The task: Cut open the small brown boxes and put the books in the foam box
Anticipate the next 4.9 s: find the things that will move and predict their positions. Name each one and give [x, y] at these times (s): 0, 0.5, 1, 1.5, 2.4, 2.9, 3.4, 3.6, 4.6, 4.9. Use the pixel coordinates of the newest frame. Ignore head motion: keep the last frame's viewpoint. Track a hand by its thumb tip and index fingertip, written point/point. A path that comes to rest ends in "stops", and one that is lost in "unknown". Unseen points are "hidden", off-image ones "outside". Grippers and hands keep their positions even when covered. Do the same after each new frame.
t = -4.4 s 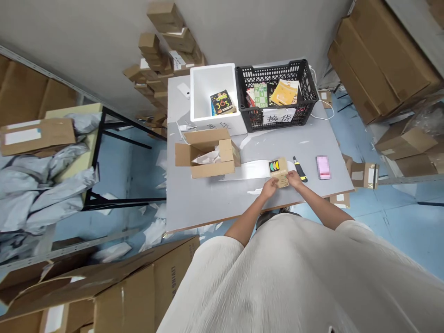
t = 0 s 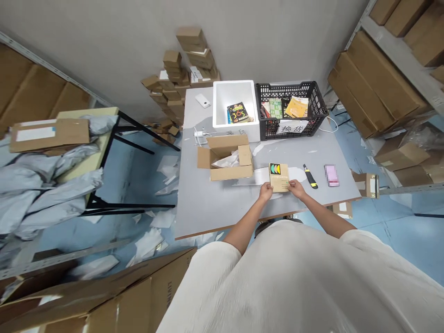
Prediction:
tan book with colorful cover design: [279, 178] [276, 159] [257, 144] [243, 131] [238, 117] stops
open small brown box with packing paper: [228, 160] [228, 160] [228, 160] [228, 160] [228, 160] [228, 160] [230, 161] [229, 157] [246, 151] [276, 153]
right hand: [287, 187]/[289, 184] [285, 171]/[284, 167] [269, 153]/[266, 149] [250, 140]/[251, 138] [245, 134]/[244, 131] [253, 152]/[253, 148] [251, 155]/[250, 156] [254, 150]/[251, 155] [267, 157]/[267, 150] [296, 158]/[295, 152]

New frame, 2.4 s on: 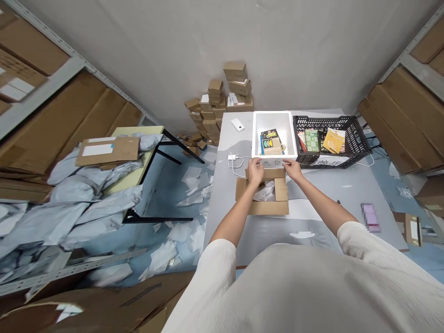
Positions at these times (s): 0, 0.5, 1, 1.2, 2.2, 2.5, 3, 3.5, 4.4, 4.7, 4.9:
open small brown box with packing paper: [264, 192] [264, 192] [268, 192] [267, 188] [286, 184] [319, 190] [389, 206] [433, 231] hidden hidden hidden
left hand: [260, 166]/[262, 159] [243, 187]/[235, 179] [261, 216]/[257, 195] [258, 202]/[254, 193] [270, 192]/[264, 187] [300, 195]/[294, 188] [366, 206]/[365, 194] [393, 215]/[399, 205] [338, 215]/[341, 207] [301, 227]/[304, 216] [273, 241]/[275, 229]
right hand: [283, 164]/[281, 160] [289, 182]/[288, 178] [288, 187]/[286, 186] [292, 182]/[287, 185] [305, 191]/[304, 183] [338, 197]/[336, 189] [412, 228]/[412, 218] unknown

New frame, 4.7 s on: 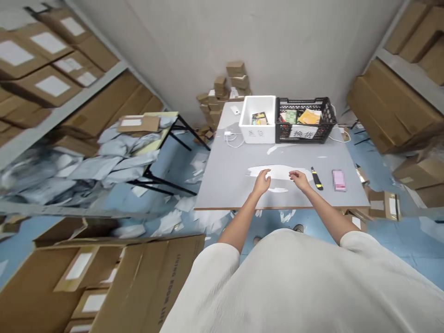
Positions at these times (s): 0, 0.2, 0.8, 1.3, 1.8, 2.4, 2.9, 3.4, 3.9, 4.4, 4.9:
long sealed brown box with white label: [78, 266] [78, 266] [78, 266] [78, 266] [78, 266] [78, 266] [78, 266] [80, 279] [76, 288] [81, 285] [37, 318]
left hand: [268, 177]/[271, 170] [244, 186]/[246, 177] [174, 218]/[173, 210] [123, 272]/[119, 264] [76, 312]/[75, 301] [77, 315]/[77, 306] [101, 282]/[92, 279] [108, 292]/[93, 288] [89, 294]/[81, 294] [82, 301]/[68, 311] outside
right hand: [291, 176]/[289, 174] [265, 181]/[263, 179] [194, 197]/[193, 197] [138, 240]/[137, 242] [93, 279]/[96, 278] [87, 283]/[86, 286] [106, 274]/[105, 276] [101, 271]/[94, 261] [100, 276]/[101, 269] [104, 278]/[109, 270] [69, 296]/[74, 290]

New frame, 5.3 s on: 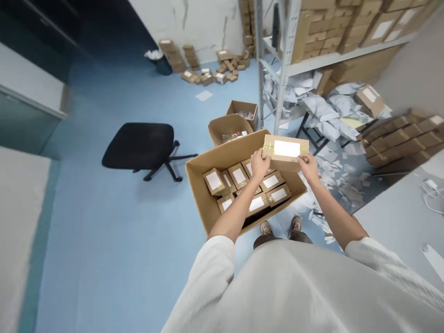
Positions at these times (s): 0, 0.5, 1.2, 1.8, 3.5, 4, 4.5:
long sealed brown box with white label: [286, 151] [371, 180] [416, 227] [429, 235] stops
short sealed brown box with white label: [216, 182] [216, 182] [216, 182] [216, 182] hidden [219, 179] [239, 173]
left hand: [268, 156]/[265, 149] [349, 172]/[350, 166] unknown
right hand: [299, 160]/[298, 158] [382, 193]/[379, 192] [421, 241]/[420, 238] [385, 205]/[381, 199] [240, 192]/[236, 191] [229, 188]/[228, 181] [245, 181]/[246, 178]

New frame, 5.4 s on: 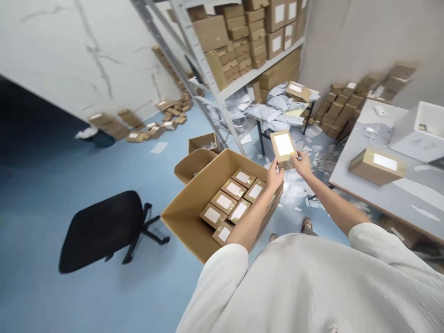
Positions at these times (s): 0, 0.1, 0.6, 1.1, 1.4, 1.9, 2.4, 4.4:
short sealed brown box with white label: [284, 148] [294, 147] [344, 160] [357, 160] [356, 161] [365, 159] stops
sealed brown box with two white labels: [239, 212] [239, 212] [239, 212] [239, 212] [239, 212] [239, 212] [239, 212] [257, 218]
left hand: [284, 168]/[278, 155] [292, 168]/[286, 154] [339, 176]/[335, 163] [352, 175]/[348, 163] [345, 174]/[340, 162] [305, 176]/[301, 167] [256, 201]/[252, 195] [252, 227]/[248, 228]
right hand: [292, 155]/[293, 152] [301, 157]/[302, 154] [346, 171]/[346, 170] [360, 172]/[357, 171] [360, 173]/[359, 169] [318, 170]/[313, 167] [269, 187]/[265, 186] [261, 212]/[263, 209]

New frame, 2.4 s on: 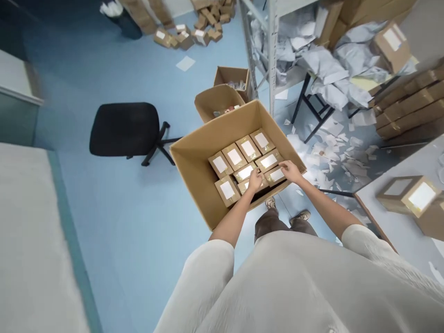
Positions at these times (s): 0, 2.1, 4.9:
sealed brown box with two white labels: [250, 185] [254, 186] [397, 196]
left hand: [261, 175]/[260, 166] [247, 193]/[244, 191] unknown
right hand: [282, 168]/[278, 166] [262, 184]/[265, 182] [400, 208]/[394, 203]

